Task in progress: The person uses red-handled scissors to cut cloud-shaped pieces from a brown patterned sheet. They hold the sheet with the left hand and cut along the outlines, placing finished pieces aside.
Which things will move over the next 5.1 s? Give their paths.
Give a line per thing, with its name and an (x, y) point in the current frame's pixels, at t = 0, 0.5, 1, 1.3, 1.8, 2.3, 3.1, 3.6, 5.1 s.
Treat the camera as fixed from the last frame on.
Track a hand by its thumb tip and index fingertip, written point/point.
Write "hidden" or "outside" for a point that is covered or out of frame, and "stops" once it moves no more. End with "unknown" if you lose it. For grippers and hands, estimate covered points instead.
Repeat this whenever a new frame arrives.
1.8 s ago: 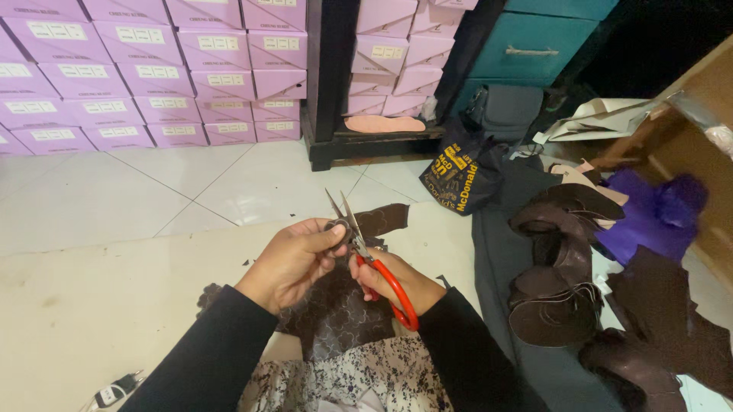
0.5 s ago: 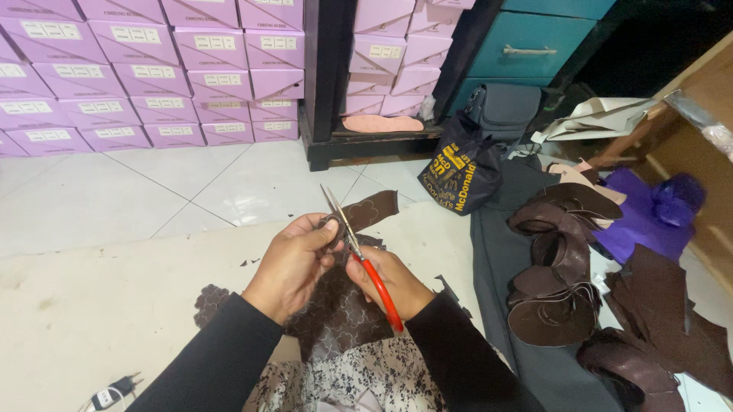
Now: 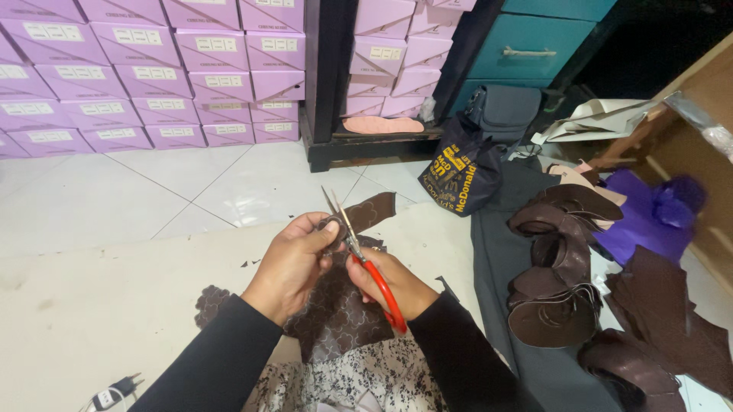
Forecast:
brown patterned leather strip: (366, 213) (370, 209) (366, 210) (371, 227) (366, 223) (363, 216) (352, 217) hidden hidden
right hand: (351, 265)/(351, 278) (351, 264)/(354, 275) (351, 264)/(359, 275) (349, 267)/(357, 277) (348, 266)/(358, 282) (353, 265)/(355, 283) (350, 268)/(366, 285) (349, 271)/(364, 288) (351, 263)/(357, 279)

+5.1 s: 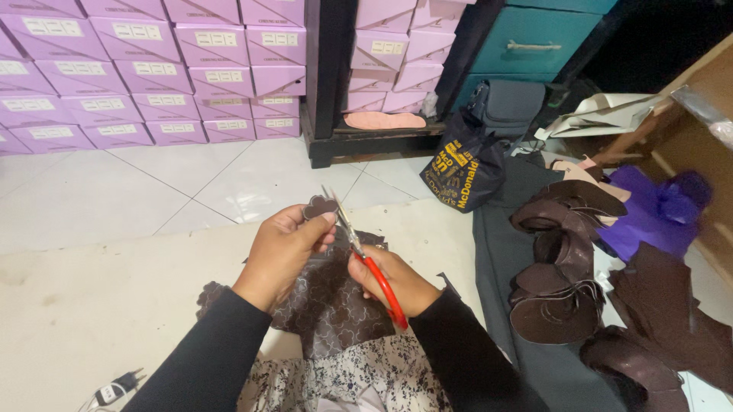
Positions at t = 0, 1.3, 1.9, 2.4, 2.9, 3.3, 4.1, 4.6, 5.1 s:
red-handled scissors: (362, 255) (364, 256) (365, 258) (365, 257) (366, 255) (367, 254) (370, 246) (390, 238) (394, 252)
cloud-shaped brown leather cutout: (321, 211) (321, 212) (321, 211) (325, 215) (335, 227) (336, 228) (329, 225) (276, 207) (214, 286)
left hand: (329, 216)/(334, 217) (330, 218)/(333, 223) (327, 218)/(329, 224) (332, 220)/(334, 218) (334, 224)/(334, 224) (336, 222)/(336, 220) (332, 222)/(333, 214) (282, 196)/(281, 192) (224, 277)/(202, 275)
right hand: (351, 259)/(357, 276) (350, 261)/(361, 278) (351, 264)/(363, 280) (353, 263)/(363, 280) (356, 260)/(360, 277) (356, 257)/(355, 275) (360, 248)/(363, 270) (378, 249)/(382, 261) (378, 269)/(392, 276)

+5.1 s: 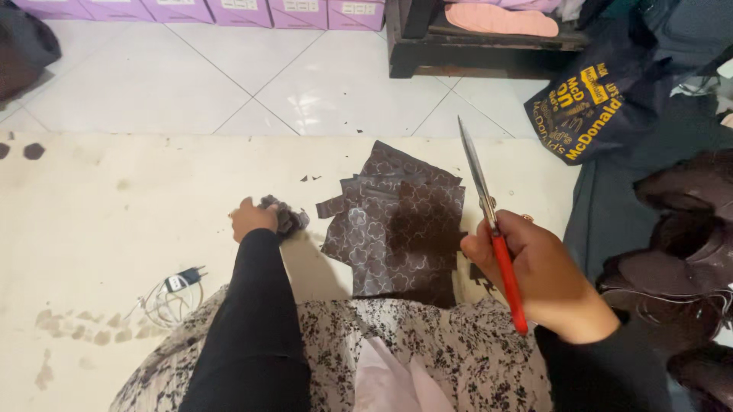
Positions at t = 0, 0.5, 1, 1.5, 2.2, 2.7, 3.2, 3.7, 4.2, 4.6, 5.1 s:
red-handled scissors: (493, 227) (476, 229) (466, 214) (519, 152) (542, 174) (455, 207) (454, 208) (459, 209) (467, 217) (469, 198) (451, 209)
brown patterned leather strip: (332, 207) (344, 180) (341, 192) (469, 161) (472, 175) (417, 137) (440, 157) (443, 167) (428, 160) (423, 157) (433, 169)
left hand: (279, 199)/(256, 192) (335, 199)/(330, 172) (340, 191)/(332, 194) (446, 147)/(440, 145) (463, 172)/(458, 163) (406, 135)/(405, 126) (424, 152)/(422, 161) (432, 153)/(431, 159) (425, 153)/(426, 147) (422, 143)/(422, 137) (425, 153)/(427, 145)
right hand: (466, 245)/(481, 257) (451, 241)/(467, 244) (441, 233)/(459, 239) (469, 160)/(485, 166) (489, 176)/(506, 179) (436, 207)/(435, 226) (437, 205)/(427, 225) (443, 211)/(435, 227) (434, 230)/(450, 224) (441, 203)/(446, 213) (430, 216)/(431, 232)

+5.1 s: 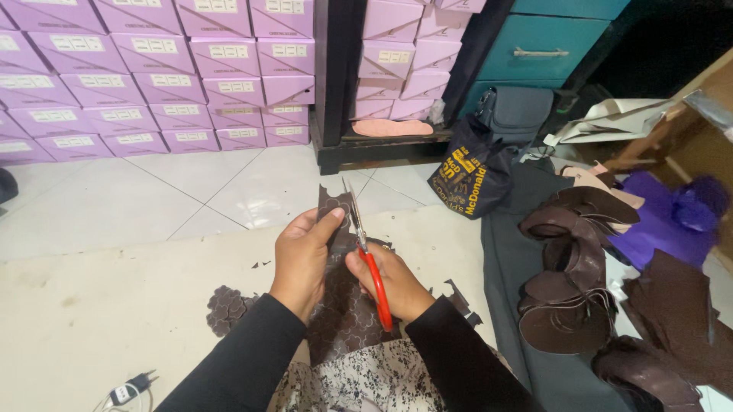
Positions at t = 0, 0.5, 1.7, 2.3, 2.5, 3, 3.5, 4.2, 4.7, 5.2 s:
left hand: (337, 214)/(339, 209) (348, 213)/(350, 209) (345, 210)/(346, 209) (340, 213)/(340, 211) (336, 212)/(335, 204) (345, 217)/(337, 201) (339, 218)/(330, 204) (335, 224)/(324, 204) (345, 216)/(347, 215) (341, 220)/(345, 217)
right hand: (350, 256)/(356, 270) (357, 252)/(361, 268) (364, 247)/(369, 268) (365, 255)/(376, 275) (359, 257)/(368, 273) (362, 256)/(369, 275) (358, 257)/(373, 278) (360, 264)/(371, 282) (362, 253)/(371, 277) (357, 256)/(362, 277)

